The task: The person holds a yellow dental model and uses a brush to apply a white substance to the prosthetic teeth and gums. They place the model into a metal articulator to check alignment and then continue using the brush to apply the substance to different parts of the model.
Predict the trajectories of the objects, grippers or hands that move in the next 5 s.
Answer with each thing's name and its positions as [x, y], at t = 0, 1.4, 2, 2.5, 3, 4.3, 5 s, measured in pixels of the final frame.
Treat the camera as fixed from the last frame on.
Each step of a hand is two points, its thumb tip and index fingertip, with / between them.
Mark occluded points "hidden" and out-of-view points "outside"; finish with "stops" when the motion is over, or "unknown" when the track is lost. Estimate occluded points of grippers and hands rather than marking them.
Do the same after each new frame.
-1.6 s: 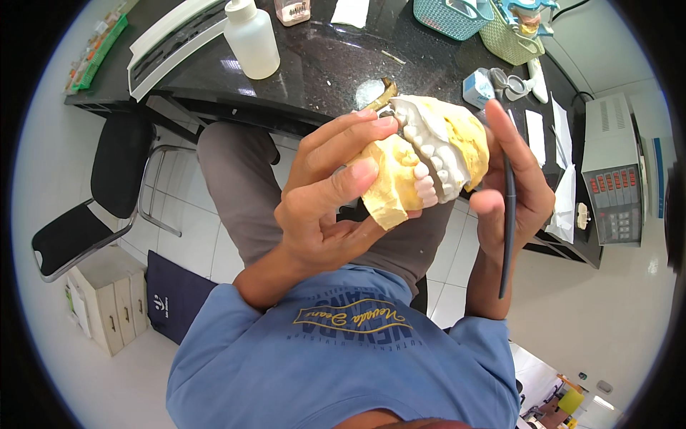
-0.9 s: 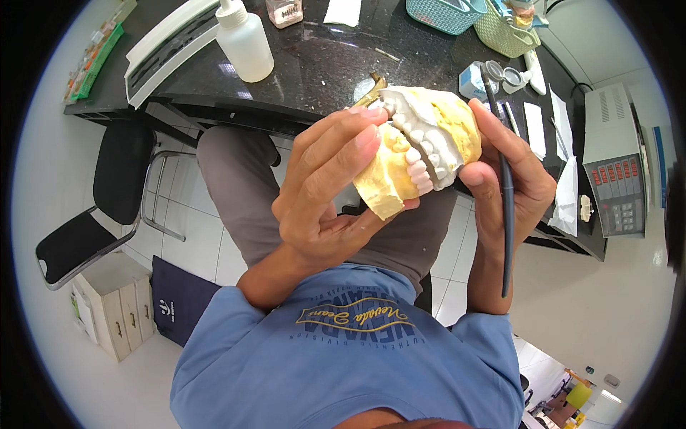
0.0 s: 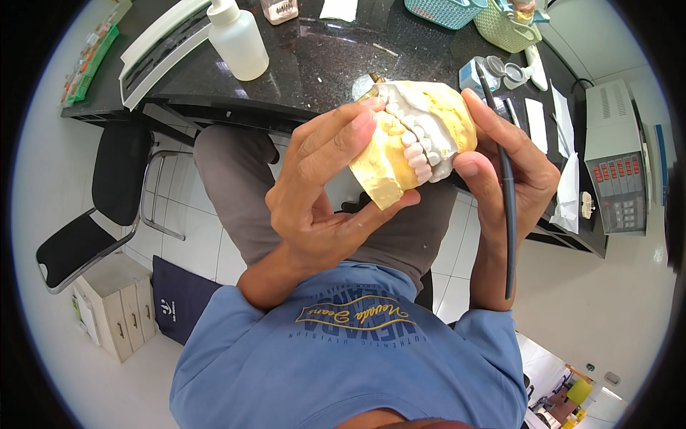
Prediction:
dental model on brass articulator: [411, 137] [384, 95] [382, 96] [398, 94] [392, 97] [385, 82] [368, 78]
dark long-handled brush: [508, 182] [455, 161] [447, 143] [471, 130] [468, 121] [473, 103] [498, 90]
left hand: [407, 196]/[362, 112] [416, 151]/[337, 86] [409, 153]/[343, 95] [373, 147]/[300, 54] [421, 163]/[375, 50] [408, 134]/[329, 35] [412, 133]/[322, 37]
right hand: [442, 159]/[467, 101] [369, 185]/[461, 69] [375, 155]/[455, 55] [401, 153]/[462, 44] [400, 158]/[446, 42] [435, 71]/[445, 23] [461, 18]/[440, 11]

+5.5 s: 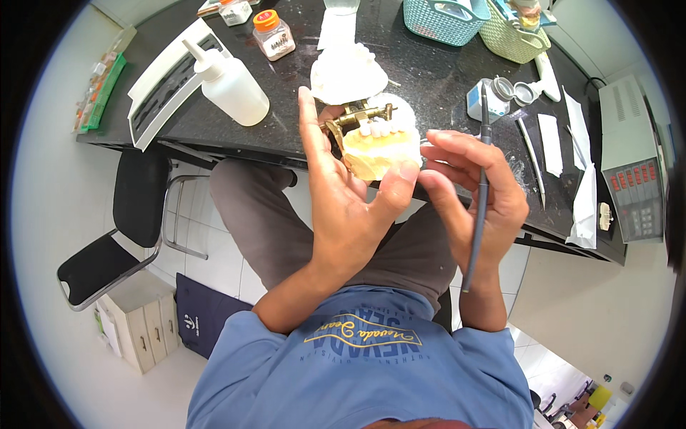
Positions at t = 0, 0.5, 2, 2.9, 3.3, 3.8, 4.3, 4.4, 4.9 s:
dental model on brass articulator: [364, 118] [375, 119] [388, 102] stops
dark long-handled brush: [483, 188] [471, 179] [574, 172] outside outside [487, 66] [545, 198] [528, 200] [511, 204]
left hand: [410, 167]/[311, 95] [425, 160]/[328, 104] [415, 162]/[331, 77] [258, 251]/[256, 240] [254, 241]/[264, 241] [202, 220]/[215, 228] [212, 206]/[220, 213] [213, 203]/[222, 209] [219, 196]/[231, 205]
right hand: [428, 168]/[443, 143] [418, 164]/[438, 142] [575, 149]/[562, 122] outside outside outside [521, 173]/[513, 160] [503, 179]/[501, 171] [479, 183]/[488, 181]

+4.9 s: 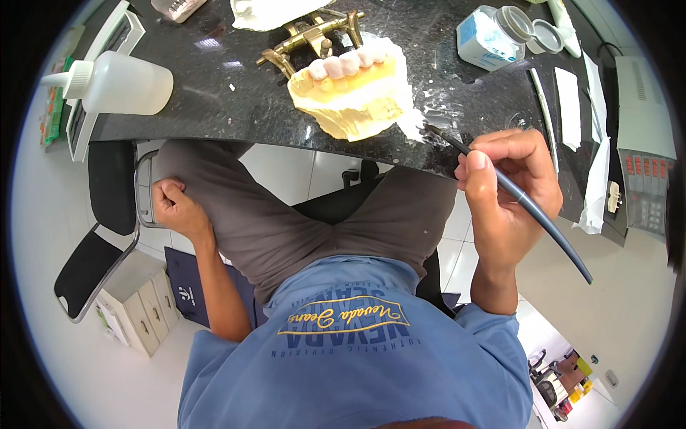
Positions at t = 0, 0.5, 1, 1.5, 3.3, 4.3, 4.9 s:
dark long-handled brush: [514, 190] [517, 189] [514, 189] [467, 197] [453, 185] [523, 250] [511, 214]
left hand: [166, 181]/[180, 188] [166, 180]/[179, 188] [174, 188]/[187, 186] [374, 192]/[266, 51] unknown
right hand: [470, 153]/[483, 151] [472, 154]/[485, 153] [471, 156]/[484, 152] [438, 200]/[481, 166] [410, 161]/[457, 143] [477, 218]/[492, 202] [456, 168]/[472, 162]

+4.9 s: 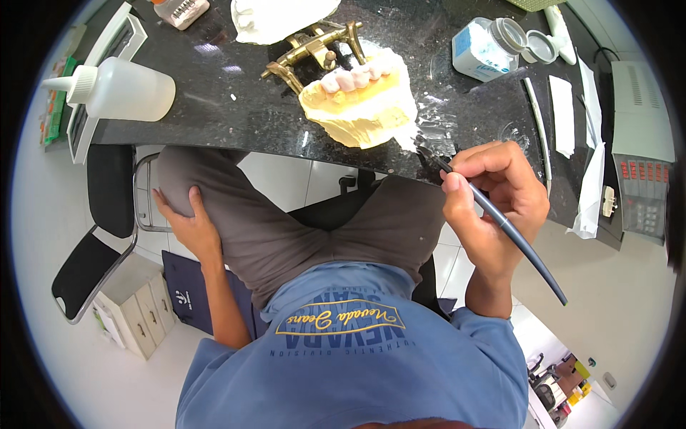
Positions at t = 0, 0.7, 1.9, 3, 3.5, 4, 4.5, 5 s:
dark long-handled brush: [501, 219] [502, 218] [438, 191] [436, 193] [435, 193] [439, 191] stops
left hand: [194, 186]/[155, 190] [194, 188]/[160, 190] [363, 169]/[304, 96] [363, 164]/[307, 100] [361, 163]/[309, 103] stops
right hand: [447, 175]/[463, 170] [447, 177]/[461, 172] [389, 167]/[436, 152] [387, 168]/[435, 153] [388, 168]/[436, 153] [390, 168]/[436, 152] [397, 176]/[434, 155] [393, 170]/[438, 154]

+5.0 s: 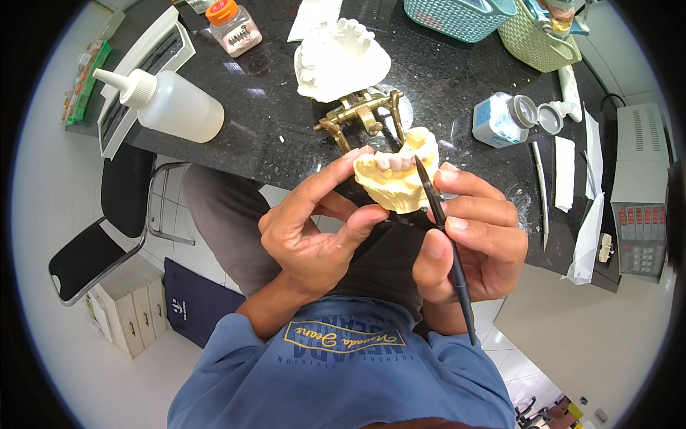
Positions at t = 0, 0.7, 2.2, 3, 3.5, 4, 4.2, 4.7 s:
right hand: [415, 226]/[452, 218] [409, 226]/[450, 221] [412, 238]/[461, 233] [417, 229]/[460, 227] [433, 230]/[464, 225] [434, 228]/[465, 223] [431, 228]/[465, 221] [426, 232]/[459, 225]

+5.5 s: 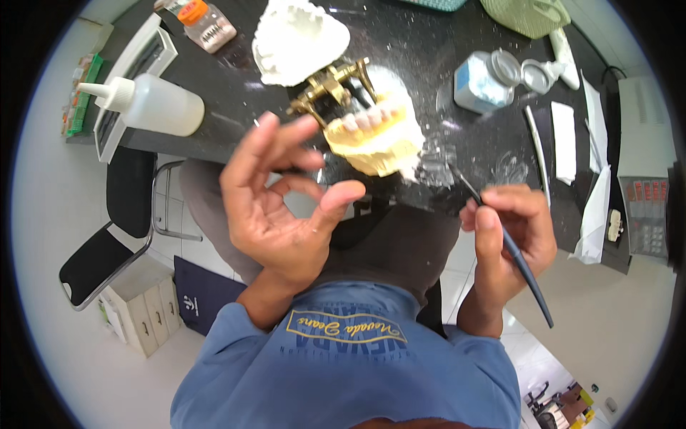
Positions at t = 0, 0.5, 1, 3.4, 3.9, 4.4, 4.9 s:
dark long-handled brush: [507, 238] [492, 232] [496, 230] [437, 217] stops
left hand: [363, 190]/[264, 118] [390, 183]/[268, 84] [373, 174]/[260, 82] unknown
right hand: [477, 207]/[490, 195] [444, 198]/[460, 192] [450, 196]/[464, 190] [402, 200]/[436, 182] stops

